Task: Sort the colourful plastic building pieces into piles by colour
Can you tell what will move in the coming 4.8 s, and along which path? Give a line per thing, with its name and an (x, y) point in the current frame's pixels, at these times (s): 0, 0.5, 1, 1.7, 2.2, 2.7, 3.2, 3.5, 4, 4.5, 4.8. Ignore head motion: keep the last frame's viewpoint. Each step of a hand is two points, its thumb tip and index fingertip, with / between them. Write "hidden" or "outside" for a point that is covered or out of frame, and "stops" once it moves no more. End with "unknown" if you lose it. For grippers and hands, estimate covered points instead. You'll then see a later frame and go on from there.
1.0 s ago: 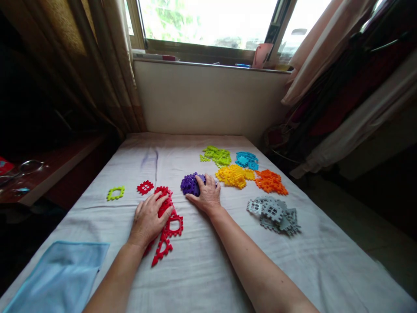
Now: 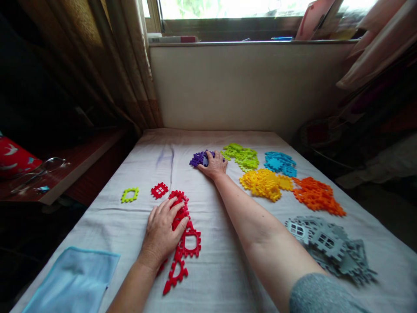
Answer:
red square window piece: hidden hidden hidden hidden (195, 242) (209, 222) (240, 208) (237, 208) (237, 211) (237, 211) hidden
red square frame piece: (191, 243) (191, 243) (191, 243) (191, 243) (191, 243) (191, 243) (191, 243) (191, 243) (193, 245) (206, 231) (236, 206)
left hand: (184, 218)/(183, 204) (183, 218)/(183, 205) (180, 208)/(180, 198) (172, 205)/(179, 197) (124, 198)/(143, 190) (136, 194)/(151, 188) stops
right hand: (199, 165)/(207, 152) (199, 168)/(206, 155) (209, 214)/(207, 199) (211, 261)/(205, 238) (188, 253)/(189, 228) (208, 229)/(210, 212) (239, 212)/(240, 202) (238, 212)/(239, 204) (198, 253)/(198, 234) (209, 239)/(207, 225) (235, 211)/(237, 201)

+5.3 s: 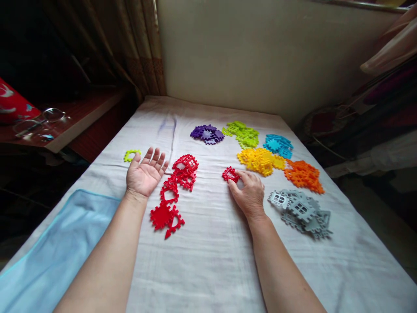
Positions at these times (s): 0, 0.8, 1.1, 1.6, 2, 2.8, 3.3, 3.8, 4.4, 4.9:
red triangular frame piece: (175, 223) (173, 224) (185, 199) (222, 182) (231, 175) (232, 175) (232, 175) hidden hidden hidden
red solid square piece: (161, 217) (161, 217) (161, 217) (161, 217) (161, 217) (178, 201) (203, 180) (232, 173) (229, 172) (235, 174)
right hand: (232, 180)/(234, 173) (161, 243)/(166, 207) (177, 214)/(179, 194) (215, 190)/(212, 172) (229, 181)/(233, 166) (178, 215)/(180, 192) (203, 189)/(205, 175) (231, 178)/(237, 168) (220, 181)/(219, 172) (204, 179)/(202, 176)

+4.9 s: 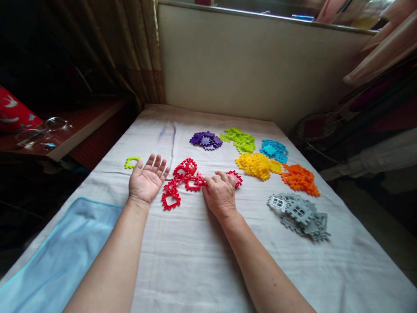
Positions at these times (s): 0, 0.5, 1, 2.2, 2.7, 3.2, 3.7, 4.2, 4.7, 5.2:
red triangular piece: (201, 181) (207, 181) (233, 175) stops
red arched frame piece: (192, 183) (192, 183) (192, 183) (198, 186) (217, 185) (218, 187) (218, 187) hidden hidden hidden
red triangular piece: (170, 188) (170, 188) (170, 188) (170, 188) (170, 188) (170, 188) (180, 189) (198, 179) (215, 183) (215, 182)
right hand: (205, 184)/(202, 182) (217, 178)/(212, 176) (244, 174)/(241, 171) (198, 193)/(199, 185) (219, 186)/(217, 182) (171, 209)/(168, 194) (183, 197)/(184, 197) (208, 185)/(204, 185) (222, 186)/(221, 188) (181, 199)/(185, 184)

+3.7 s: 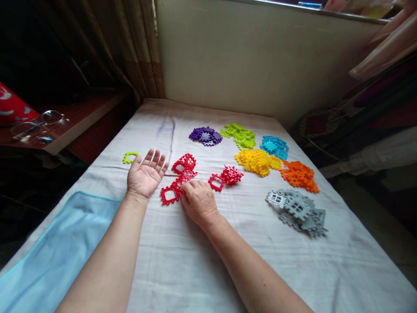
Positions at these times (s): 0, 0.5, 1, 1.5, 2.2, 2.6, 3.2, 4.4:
red triangular piece: (179, 184) (196, 174) (214, 179) (214, 178) (214, 178) hidden hidden hidden
red triangular piece: (188, 176) (188, 176) (188, 176) (187, 179) (193, 181) (213, 173) (220, 173) hidden
red square frame piece: (170, 195) (170, 195) (170, 195) (170, 195) (170, 195) (170, 195) (170, 195) (215, 179)
right hand: (182, 192)/(182, 192) (207, 181)/(202, 180) (221, 182)/(220, 184) (179, 194)/(183, 180) (195, 186)/(191, 185) (217, 176)/(212, 171) (193, 189)/(189, 185) (217, 176)/(216, 176)

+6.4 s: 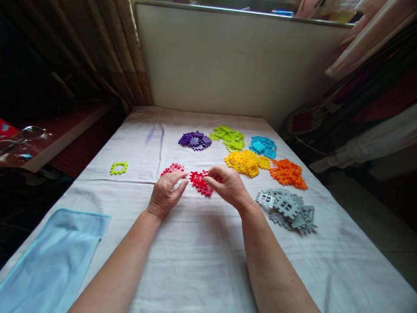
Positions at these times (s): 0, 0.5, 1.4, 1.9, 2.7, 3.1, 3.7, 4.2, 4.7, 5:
pile of grey pieces: (287, 210) (287, 210) (287, 210) (287, 210) (287, 210) (287, 210) (287, 210) (271, 204) (208, 199) (208, 201)
pile of orange pieces: (289, 173) (289, 173) (289, 173) (289, 173) (289, 173) (289, 173) (289, 173) (289, 173) (289, 173) (280, 171)
red open frame piece: (199, 178) (215, 177) (216, 178) hidden hidden hidden hidden hidden hidden hidden
red square frame piece: hidden (169, 175) (161, 168) (204, 174) (208, 177) hidden hidden hidden hidden hidden
red square window piece: (176, 168) (176, 168) (176, 168) (176, 168) (174, 167) (203, 169) (208, 174) (208, 174) hidden hidden
pile of red pieces: (205, 184) (205, 184) (205, 184) (205, 184) (205, 184) (205, 184) (205, 184) (205, 184) (191, 176) (185, 176)
left hand: (186, 181)/(187, 175) (177, 182)/(167, 170) (167, 173)/(154, 160) (208, 180)/(202, 163) (175, 173)/(169, 164) (205, 174)/(199, 162) (181, 191)/(178, 177) (177, 200)/(172, 189) (170, 196)/(165, 183) (169, 195)/(164, 181)
right hand: (205, 178)/(208, 181) (220, 172)/(219, 170) (237, 163)/(232, 165) (242, 175)/(235, 173) (244, 171)/(236, 170) (244, 171)/(235, 170) (262, 171)/(252, 168) (294, 190)/(284, 187) (217, 173)/(216, 165) (288, 158)/(289, 156)

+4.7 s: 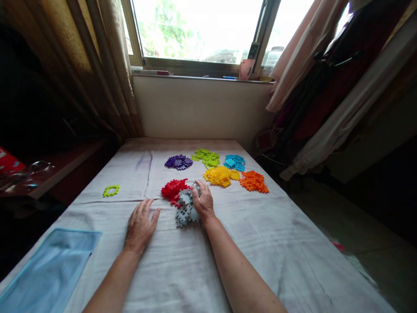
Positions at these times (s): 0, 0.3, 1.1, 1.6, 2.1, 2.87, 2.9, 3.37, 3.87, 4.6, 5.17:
pile of purple pieces: (179, 163) (179, 163) (179, 163) (179, 163) (179, 163) (155, 176) (154, 177) (144, 178) (144, 178) (132, 182) (144, 182)
pile of orange pieces: (253, 182) (248, 180) (210, 191) (210, 191) (210, 191) (210, 191) (210, 191) (210, 191) (202, 192) (186, 197) (186, 175)
pile of yellow pieces: (220, 177) (220, 177) (220, 177) (220, 177) (220, 177) (220, 177) (220, 177) (220, 177) (192, 179) (166, 179) (170, 175)
pile of blue pieces: (234, 162) (234, 162) (226, 160) (219, 160) (188, 165) (179, 168) stops
pile of lime green pieces: (207, 157) (207, 157) (207, 157) (207, 157) (192, 153) (158, 166) (156, 168) (162, 176) stops
pile of red pieces: (174, 190) (168, 190) (168, 190) (168, 190) (168, 190) (168, 190) (168, 190) (168, 190) (168, 190) (168, 190) (162, 206)
left hand: (156, 210)/(153, 199) (156, 208)/(152, 198) (150, 193)/(146, 187) (146, 192)/(143, 189) (146, 193)/(143, 189) (143, 193)/(136, 186) (143, 193)/(136, 186) (149, 193)/(144, 186) (158, 195)/(154, 187) (139, 182)/(140, 178) (159, 187)/(154, 182)
right hand: (194, 186)/(194, 180) (251, 170)/(253, 168) (228, 154)/(230, 152) (217, 153)/(218, 153) (189, 162)/(188, 163) (161, 176)/(156, 169) (162, 178)/(155, 173) (217, 159)/(219, 157) (199, 160)/(198, 161) (185, 213)/(184, 186) (184, 186)/(190, 172)

